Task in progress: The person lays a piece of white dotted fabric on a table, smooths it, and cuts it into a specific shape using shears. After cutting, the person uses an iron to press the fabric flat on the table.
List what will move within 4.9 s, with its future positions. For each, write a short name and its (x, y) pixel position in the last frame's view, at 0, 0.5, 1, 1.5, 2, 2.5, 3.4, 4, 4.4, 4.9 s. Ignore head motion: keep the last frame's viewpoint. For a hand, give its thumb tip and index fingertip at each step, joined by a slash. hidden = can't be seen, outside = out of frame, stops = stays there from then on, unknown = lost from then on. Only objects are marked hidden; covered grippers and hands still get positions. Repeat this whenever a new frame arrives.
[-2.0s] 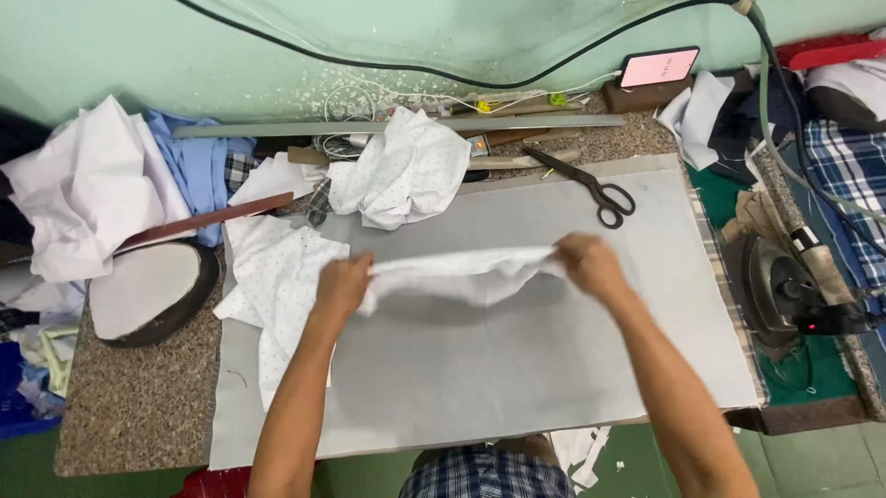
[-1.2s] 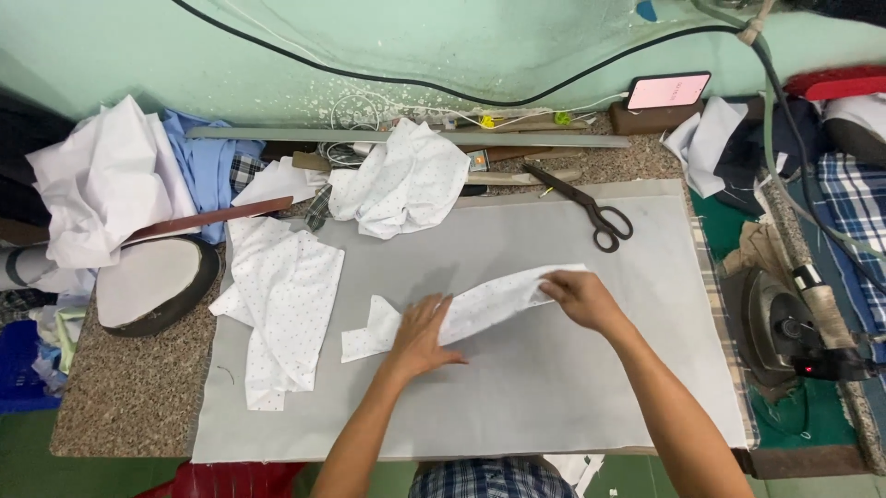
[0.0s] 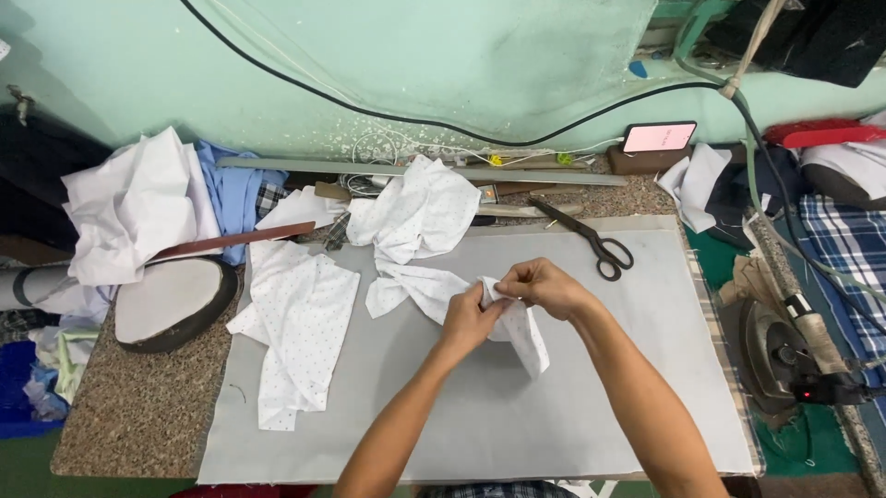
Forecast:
white dotted fabric sleeve piece: (450, 293) (307, 281) (385, 328) (444, 313) (514, 308) (513, 270) (487, 358) (480, 299) (482, 355) (475, 375)
white dotted fabric sleeve piece: (523, 329) (587, 258) (368, 253) (335, 289) stops
left hand: (506, 302)/(492, 307) (178, 301)/(185, 299) (392, 379)/(397, 388) (537, 340)/(540, 344) (464, 220)/(475, 224) (382, 306)/(400, 294) (393, 346)/(395, 343) (388, 296)/(394, 293) (381, 404)/(402, 385) (461, 396)/(451, 359)
right hand: (497, 288)/(498, 292) (704, 215)/(696, 216) (306, 344)/(299, 286) (669, 388)/(716, 355) (577, 340)/(567, 332) (629, 298)/(618, 293) (591, 343)/(580, 333) (581, 298)/(579, 292) (601, 383)/(584, 375) (498, 411)/(493, 382)

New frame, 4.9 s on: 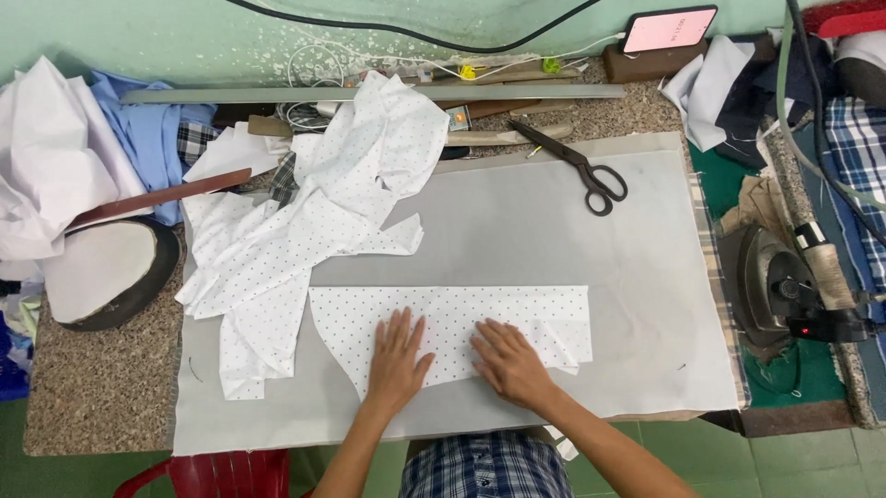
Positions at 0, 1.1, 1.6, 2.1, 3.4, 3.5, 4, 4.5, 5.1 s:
left hand: (435, 352)/(423, 315) (438, 352)/(430, 333) (454, 353)/(450, 337) (439, 334)/(430, 319) (447, 340)/(434, 311) (378, 335)/(362, 310) (351, 383)/(373, 383) (390, 332)/(382, 306) (428, 318)/(407, 291)
right hand: (474, 366)/(469, 336) (564, 361)/(556, 348) (536, 349)/(530, 340) (601, 316)/(585, 310) (512, 315)/(515, 290) (512, 318)/(516, 290) (507, 321)/(511, 294) (493, 319)/(493, 289) (582, 303)/(595, 278)

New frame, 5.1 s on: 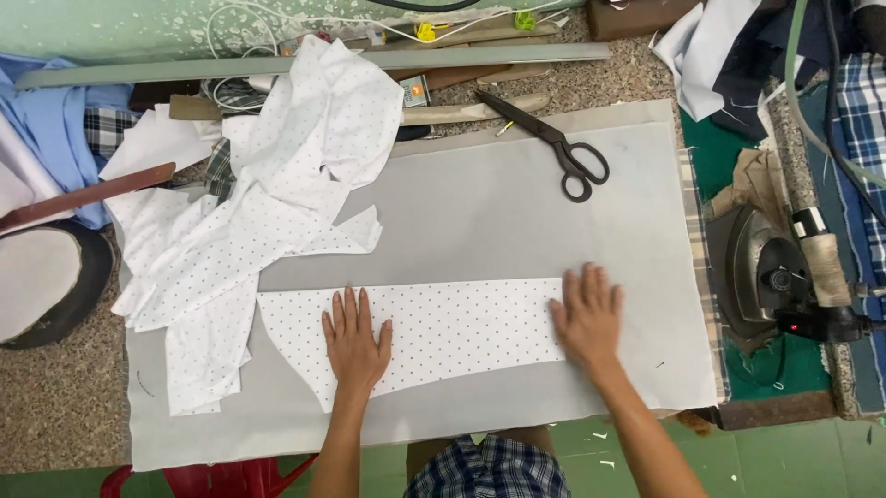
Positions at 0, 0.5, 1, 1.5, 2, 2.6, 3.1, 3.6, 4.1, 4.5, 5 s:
white dotted fabric sleeve piece: (422, 332) (438, 319) (445, 322) (389, 333) (409, 334) (390, 338) (384, 342) (384, 331) (397, 334) stops
white dotted fabric sleeve piece: (233, 246) (233, 246) (233, 246) (233, 246) (233, 246) (191, 211) (199, 208) stops
white dotted fabric panel: (208, 339) (208, 339) (208, 339) (208, 339) (208, 339) (127, 313) (166, 318) stops
large black tailor's shears: (554, 138) (554, 138) (554, 138) (554, 138) (554, 138) (554, 138) (554, 138) (544, 135) (555, 152) (597, 207) (599, 206)
left hand: (388, 322)/(364, 292) (447, 330)/(424, 294) (449, 330)/(426, 294) (458, 331)/(441, 296) (388, 330)/(364, 297) (184, 261)/(162, 240) (334, 345)/(317, 306) (445, 329)/(418, 295) (553, 375)/(526, 356) (549, 316)/(542, 307) (545, 366)/(541, 355)
right hand: (554, 299)/(570, 271) (577, 295)/(565, 285) (579, 299)/(570, 275) (501, 332)/(504, 297) (474, 331)/(473, 299) (434, 335)/(444, 302) (430, 346)/(436, 311) (576, 193)/(565, 168) (589, 193)/(575, 156) (598, 257)/(619, 226) (597, 255)/(619, 228)

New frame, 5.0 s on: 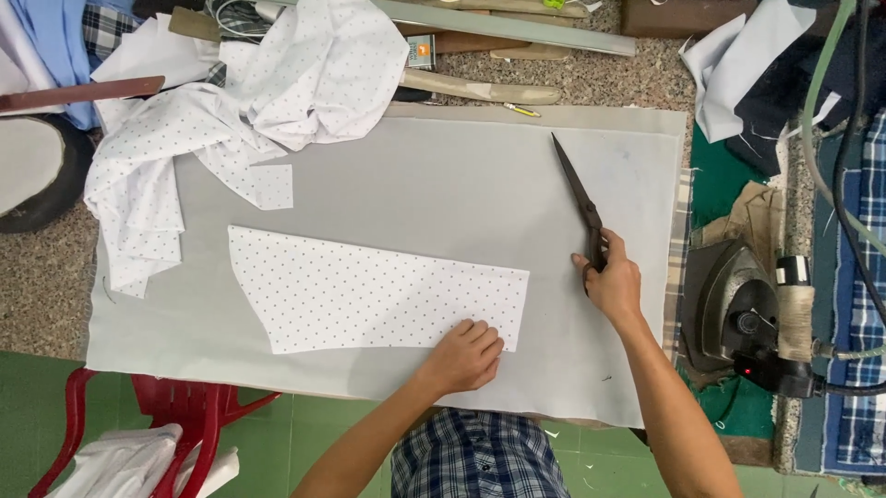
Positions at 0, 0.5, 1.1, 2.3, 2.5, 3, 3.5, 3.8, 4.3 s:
large black tailor's shears: (590, 212) (588, 211) (585, 197) (580, 183) (583, 181) (512, 251) (439, 324) (333, 354) (335, 437)
left hand: (499, 358)/(498, 346) (492, 363)/(501, 346) (449, 350)/(449, 338) (545, 347)/(536, 336) (576, 351)/(559, 339) (476, 389)/(463, 376) (230, 341)/(197, 325) (217, 329)/(188, 307) (218, 329)/(189, 309)
right hand: (573, 261)/(604, 238) (573, 256)/(603, 234) (597, 241)/(584, 232) (581, 237)/(573, 221) (594, 241)/(584, 210) unknown

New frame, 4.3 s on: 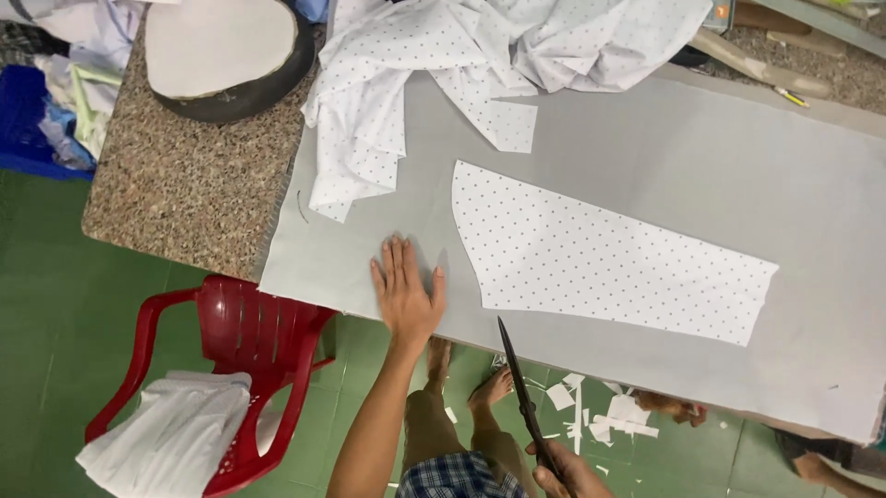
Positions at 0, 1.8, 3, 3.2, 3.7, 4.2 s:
large black tailor's shears: (527, 408) hidden (497, 386) (501, 385) (502, 376) (506, 373)
left hand: (437, 268)/(406, 240) (468, 303)/(467, 295) (478, 302)/(473, 307) stops

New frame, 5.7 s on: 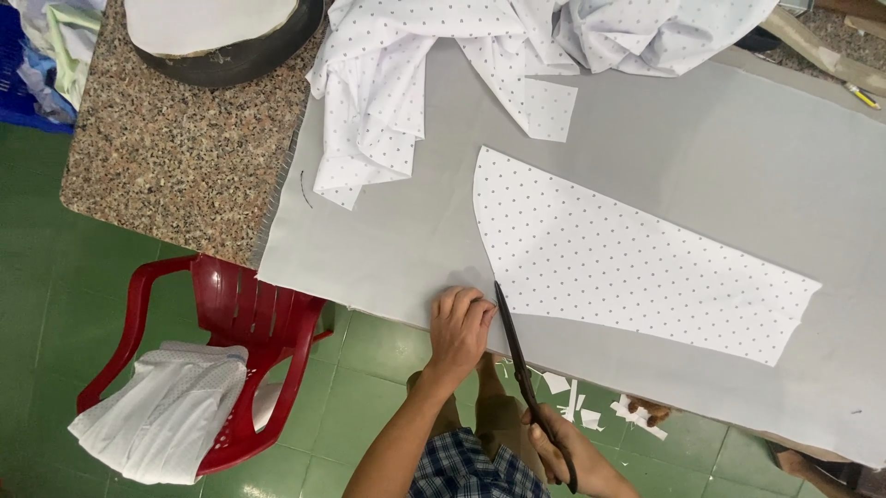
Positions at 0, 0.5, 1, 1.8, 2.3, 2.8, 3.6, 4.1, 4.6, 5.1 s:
white dotted fabric sleeve piece: (623, 263) (623, 263) (623, 263) (623, 263) (657, 271) (695, 290) (698, 285) (668, 284) outside outside
large black tailor's shears: (522, 373) (532, 384) (771, 407) (858, 125) outside stops
left hand: (494, 307)/(487, 307) (480, 309)/(481, 308) (469, 300)/(466, 293) (492, 333)/(483, 328) (709, 261)/(715, 233) (676, 221)/(689, 192) (720, 252)/(731, 220) (758, 295)/(753, 279) outside outside
right hand: (529, 427)/(518, 424) (549, 445)/(522, 431) (705, 452)/(718, 427) (834, 181)/(832, 146) (853, 415)/(881, 410) outside (789, 369)/(817, 352) (794, 455)/(821, 448) outside outside

